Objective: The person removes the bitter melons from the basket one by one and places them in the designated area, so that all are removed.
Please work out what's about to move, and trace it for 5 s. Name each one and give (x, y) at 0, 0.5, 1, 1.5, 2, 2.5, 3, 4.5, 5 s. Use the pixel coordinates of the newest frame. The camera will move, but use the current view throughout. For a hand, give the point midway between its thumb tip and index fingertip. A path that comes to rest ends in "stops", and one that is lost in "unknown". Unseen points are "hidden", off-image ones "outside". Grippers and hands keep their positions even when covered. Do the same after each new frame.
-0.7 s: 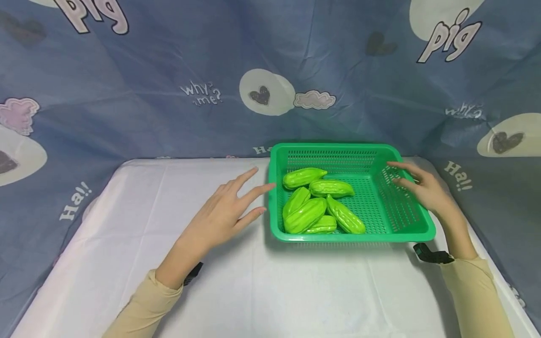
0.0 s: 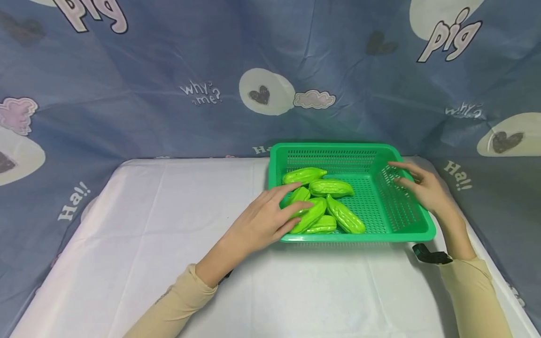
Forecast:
green bitter melon: (308, 215) (308, 215) (312, 210) (311, 208) (310, 204) (307, 197) (298, 196) (251, 177) (253, 181)
left hand: (300, 211) (316, 213) (323, 211) (320, 213) (317, 208) (315, 198) (302, 185) (255, 172) (256, 176)

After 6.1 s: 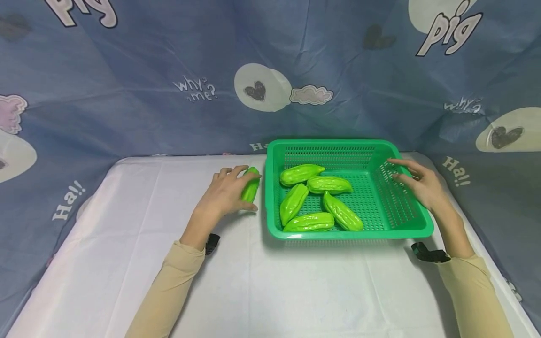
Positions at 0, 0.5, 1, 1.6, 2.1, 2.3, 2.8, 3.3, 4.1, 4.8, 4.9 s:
green bitter melon: (293, 203) (293, 203) (293, 203) (293, 203) (293, 203) (293, 203) (293, 203) (299, 195) (302, 194) (303, 190) (302, 188)
left hand: (253, 192) (251, 190) (255, 188) (258, 178) (270, 174) (285, 182) (307, 203) (304, 201) (310, 196) (310, 190) (306, 189)

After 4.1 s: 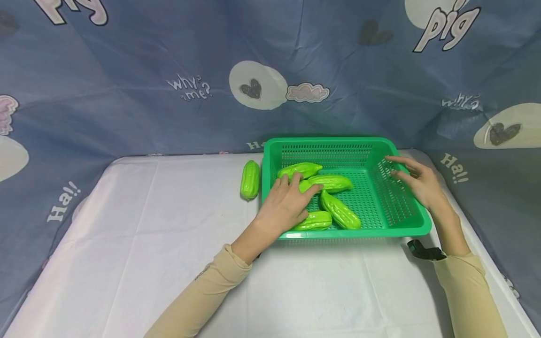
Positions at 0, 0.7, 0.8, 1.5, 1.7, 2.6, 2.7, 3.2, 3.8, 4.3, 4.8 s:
green bitter melon: (298, 192) (300, 189) (299, 187) (289, 184) (280, 178) (256, 173) (249, 171) (230, 170) (223, 173) (224, 182) (224, 185)
left hand: (307, 195) (307, 189) (303, 188) (283, 182) (277, 178) (259, 173) (252, 174) (240, 167) (229, 173) (228, 176) (229, 181)

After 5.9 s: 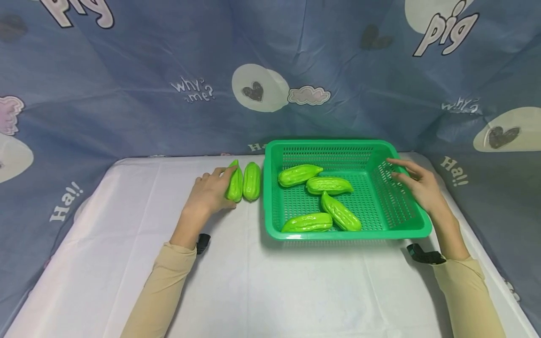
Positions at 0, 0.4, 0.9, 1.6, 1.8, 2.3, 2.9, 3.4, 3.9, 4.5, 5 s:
green bitter melon: (309, 223) (309, 223) (309, 223) (309, 223) (309, 223) (309, 223) (309, 223) (312, 218) (311, 215) (312, 209) (311, 205)
left hand: (230, 185) (232, 186) (233, 184) (257, 174) (270, 178) (295, 192) (314, 209) (314, 215) (313, 214) (313, 209) (312, 207)

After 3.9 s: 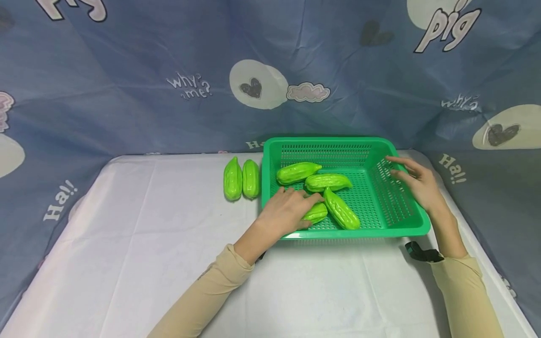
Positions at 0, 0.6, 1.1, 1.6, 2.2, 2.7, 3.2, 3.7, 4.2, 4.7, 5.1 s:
green bitter melon: (310, 214) (311, 208) (310, 203) (308, 199) (299, 191) (290, 183) (276, 175) (270, 170) (261, 170) (259, 172) (247, 170)
left hand: (311, 212) (312, 207) (311, 206) (307, 200) (300, 192) (288, 184) (278, 179) (273, 170) (266, 171) (262, 173) (249, 168)

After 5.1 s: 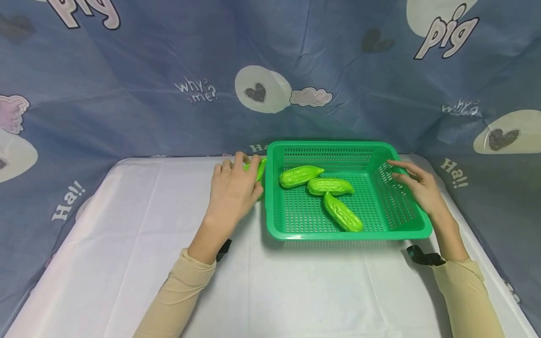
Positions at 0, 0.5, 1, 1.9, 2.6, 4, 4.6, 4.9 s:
green bitter melon: (251, 172) (234, 168) (216, 170) (216, 177) (220, 182) stops
left hand: (253, 170) (236, 167) (219, 166) (215, 170) (221, 169) (279, 176) (312, 198) (320, 202)

